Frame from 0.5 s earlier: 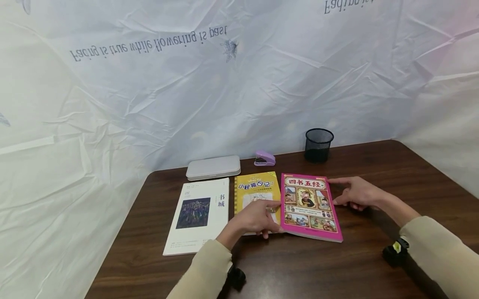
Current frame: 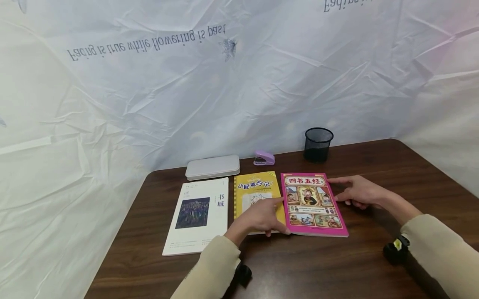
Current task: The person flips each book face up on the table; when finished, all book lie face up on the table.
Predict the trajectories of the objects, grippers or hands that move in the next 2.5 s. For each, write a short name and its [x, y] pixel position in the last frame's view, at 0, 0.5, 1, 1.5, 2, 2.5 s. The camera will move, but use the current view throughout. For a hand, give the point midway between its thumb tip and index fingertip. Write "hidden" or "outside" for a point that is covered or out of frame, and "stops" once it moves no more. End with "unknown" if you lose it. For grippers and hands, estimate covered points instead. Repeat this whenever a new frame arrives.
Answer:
left hand: [291, 217] [295, 218] [297, 215] [301, 215] stops
right hand: [335, 191] [338, 197] [341, 195] [342, 194] stops

